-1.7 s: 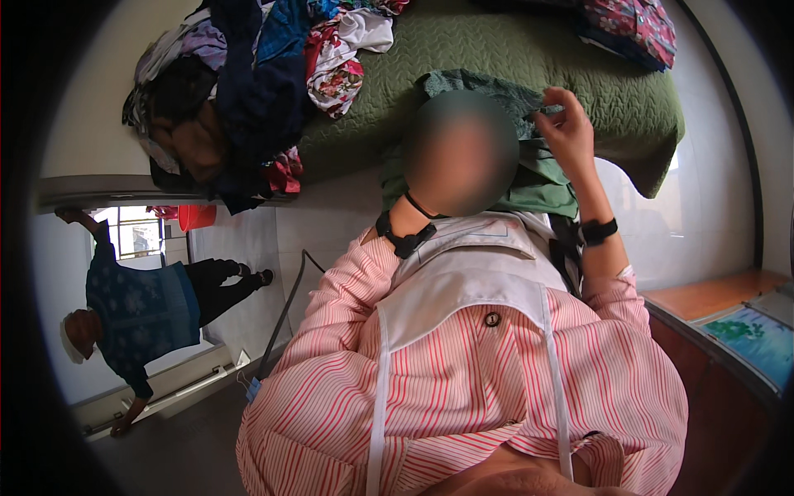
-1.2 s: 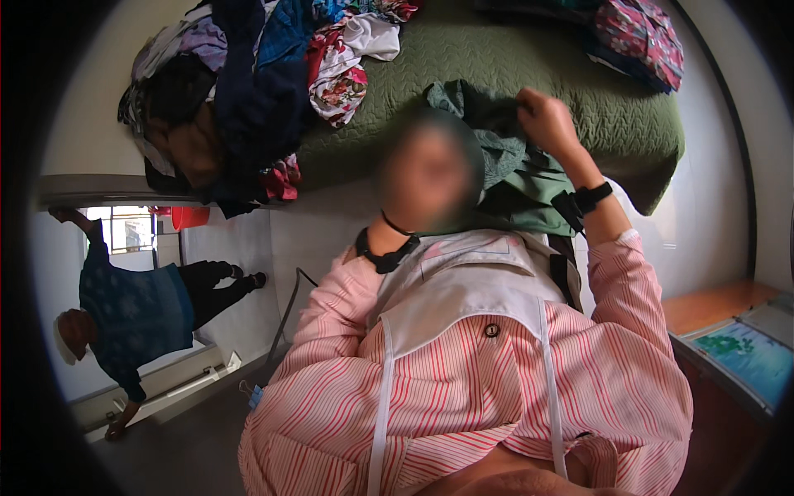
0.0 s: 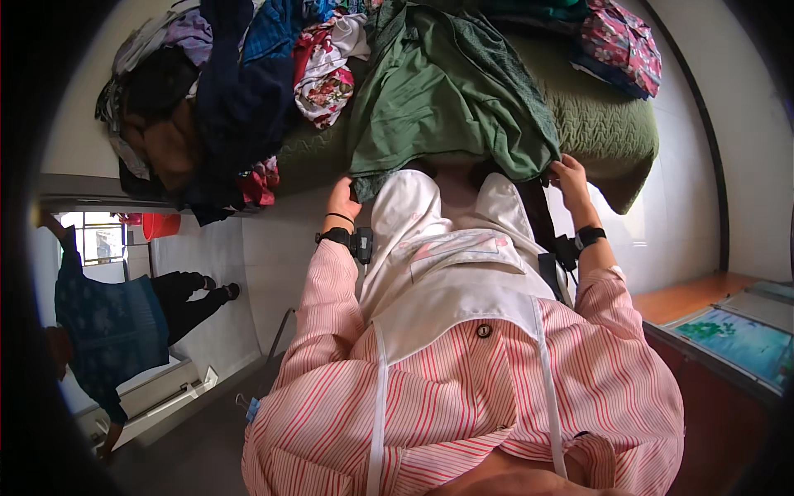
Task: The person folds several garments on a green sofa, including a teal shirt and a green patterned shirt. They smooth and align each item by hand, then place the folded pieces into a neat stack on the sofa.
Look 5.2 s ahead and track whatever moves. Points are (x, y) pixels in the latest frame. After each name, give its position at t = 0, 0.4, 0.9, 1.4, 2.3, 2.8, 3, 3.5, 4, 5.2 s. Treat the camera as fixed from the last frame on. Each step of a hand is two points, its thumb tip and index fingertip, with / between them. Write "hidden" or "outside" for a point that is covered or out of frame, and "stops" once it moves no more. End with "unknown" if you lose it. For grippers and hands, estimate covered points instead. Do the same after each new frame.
green patterned button-up shirt: (444, 93) (445, 104) (455, 104) (454, 103) (459, 83) (444, 74) (446, 78) (443, 95) (442, 84) (449, 86)
left hand: (350, 173)/(354, 166) (297, 168)/(282, 156) (373, 209)/(381, 196) (412, 236)/(422, 229) (437, 46)/(418, 38) (412, 48)/(408, 45) (412, 49)/(407, 48) (406, 53)/(408, 51) (407, 39)/(405, 39) (415, 51)/(410, 44)
right hand: (552, 160)/(550, 156) (617, 146)/(613, 137) (571, 158)/(572, 149) (551, 146)/(553, 144) (476, 55)/(470, 47) (455, 65)/(452, 60) (447, 46)/(443, 40) (422, 51)/(417, 47) (426, 51)/(424, 47) (427, 45)/(425, 44)

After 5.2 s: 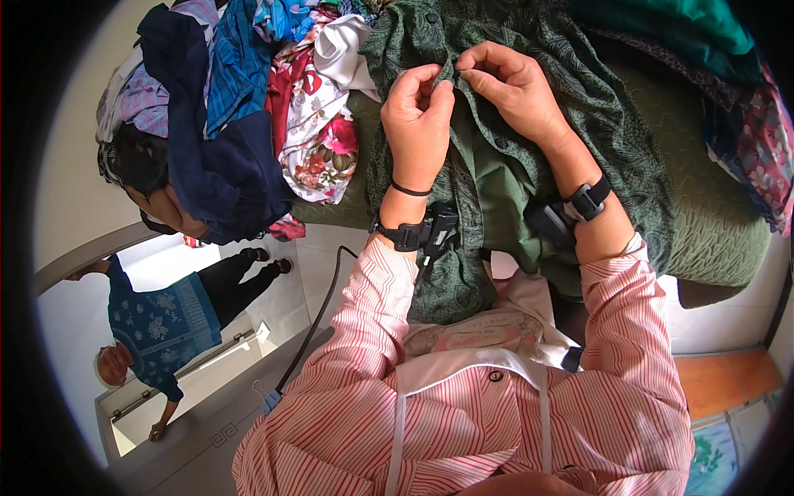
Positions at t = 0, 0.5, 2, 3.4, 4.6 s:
green patterned button-up shirt: (502, 155) (499, 154) (496, 155) (502, 139) (508, 125)
left hand: (446, 83)/(437, 69) (451, 76)/(447, 65) (459, 86)/(454, 76) (467, 88)/(472, 71) (451, 269)/(444, 254)
right hand: (467, 74)/(462, 71) (468, 81)/(461, 78) (477, 79)/(470, 68) (484, 73)/(478, 54) (611, 272)/(631, 251)

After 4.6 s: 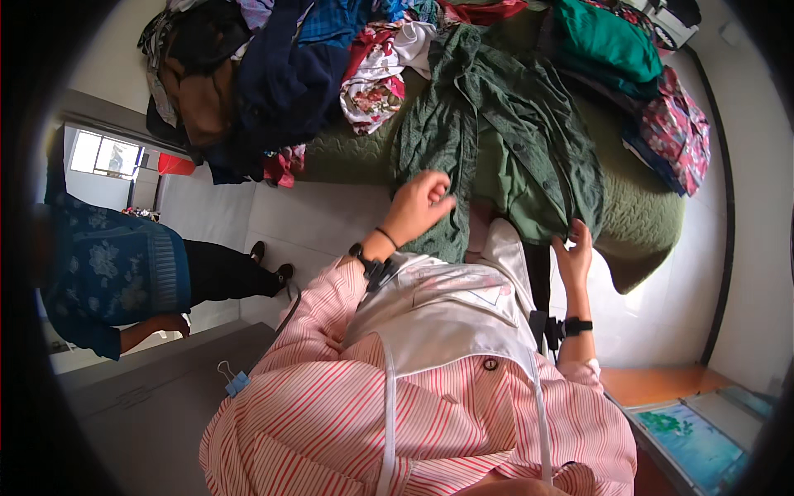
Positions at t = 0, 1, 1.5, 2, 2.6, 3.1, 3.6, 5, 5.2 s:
left hand: (450, 197)/(448, 183) (446, 220)/(445, 214) (482, 168)/(473, 151) (463, 160)/(461, 153) (470, 147)/(468, 141) (476, 149)/(476, 145) (473, 158)/(471, 156) (482, 146)/(471, 130) (469, 146)/(462, 135)
right hand: (560, 237)/(574, 221) (518, 178)/(513, 168) (517, 156)/(516, 146) (519, 156)/(517, 146) (496, 156)/(494, 146) (488, 154)/(488, 150) (482, 160)/(481, 159) (501, 154)/(497, 149) (496, 163)/(493, 158)

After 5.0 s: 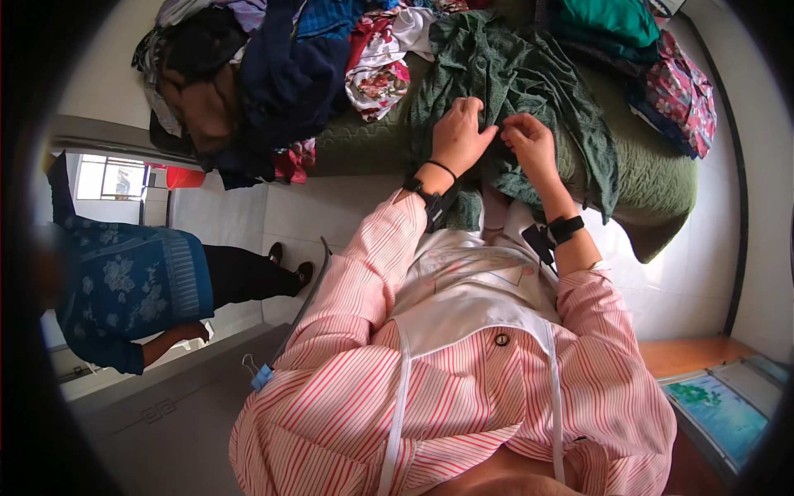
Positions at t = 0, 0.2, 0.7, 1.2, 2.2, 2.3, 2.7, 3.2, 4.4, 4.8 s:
green patterned button-up shirt: (506, 99) (506, 104) (506, 102) (506, 97) (520, 87) (524, 85) (522, 75) (520, 83) (502, 112) (502, 124)
left hand: (489, 122)/(477, 107) (477, 124)/(469, 114) (481, 121)/(470, 103) (456, 111)/(454, 109) (454, 95)/(454, 87) (457, 90)/(458, 84) (470, 90)/(469, 87) (479, 105)/(477, 104) (466, 62)/(464, 60) (462, 191)/(462, 186)
right hand: (509, 128)/(505, 124) (505, 138)/(502, 133) (494, 144)/(491, 138) (481, 127)/(477, 119) (478, 101)/(477, 93) (480, 95)/(480, 89) (486, 95)/(485, 92) (485, 108)/(486, 104) (536, 95)/(535, 86) (547, 200)/(545, 194)

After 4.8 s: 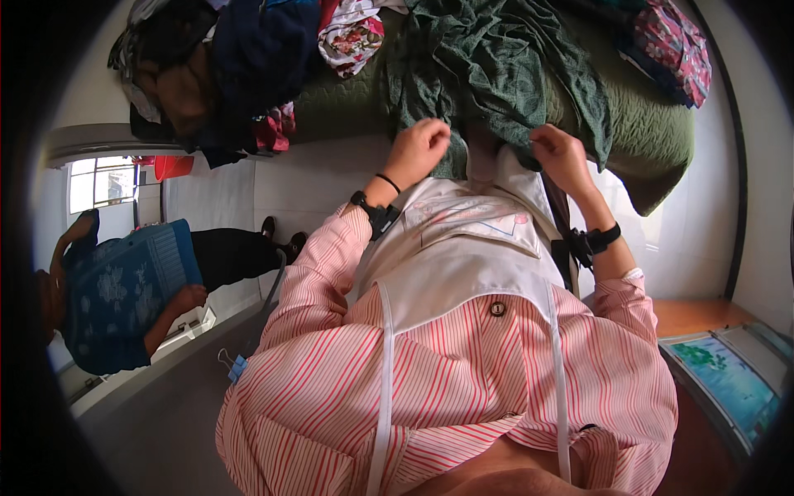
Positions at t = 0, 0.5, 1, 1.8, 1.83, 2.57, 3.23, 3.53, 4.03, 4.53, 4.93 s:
green patterned button-up shirt: (484, 68) (478, 49) (478, 47) (476, 48) (475, 46) (485, 56) (482, 70) (481, 70) (481, 63) (476, 59) (483, 54)
left hand: (446, 139)/(446, 133) (433, 164)/(433, 164) (461, 131)/(449, 115) (455, 123)/(441, 110) (455, 122)/(442, 109) (430, 124)/(431, 118) (451, 124)/(450, 120) (451, 126)/(450, 123) (451, 134)/(454, 132) (465, 131)/(462, 129) (469, 137)/(474, 127)
right hand: (537, 145)/(535, 138) (487, 122)/(479, 100) (493, 112)/(493, 98) (500, 112)/(495, 99) (499, 112)/(494, 99) (490, 106)/(488, 98) (466, 127)/(463, 121) (466, 129)/(463, 122) (467, 133)/(465, 126) (475, 125)/(474, 122) (475, 123)/(473, 115)

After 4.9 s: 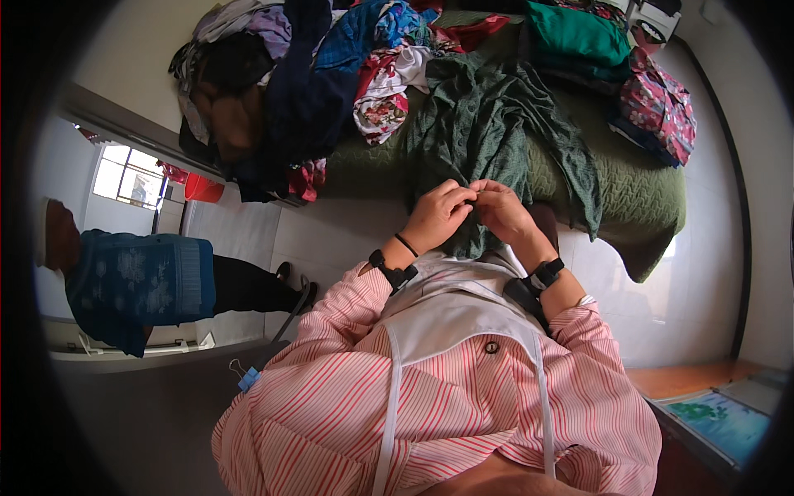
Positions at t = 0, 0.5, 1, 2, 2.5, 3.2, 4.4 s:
green patterned button-up shirt: (484, 134) (483, 141) (468, 150) (447, 178) (408, 195) (488, 209) (486, 186)
left hand: (468, 206)/(473, 197) (458, 219)/(454, 211) (408, 194)/(401, 186) (408, 204)/(413, 194) (319, 201)/(331, 191) (403, 140)/(406, 136) (417, 98)/(418, 97)
right hand: (475, 194)/(474, 187) (512, 177)/(512, 168) (530, 191)/(528, 179) (496, 123)/(497, 101) (473, 123)/(470, 115) (579, 186)/(578, 184) (579, 125)/(578, 120)

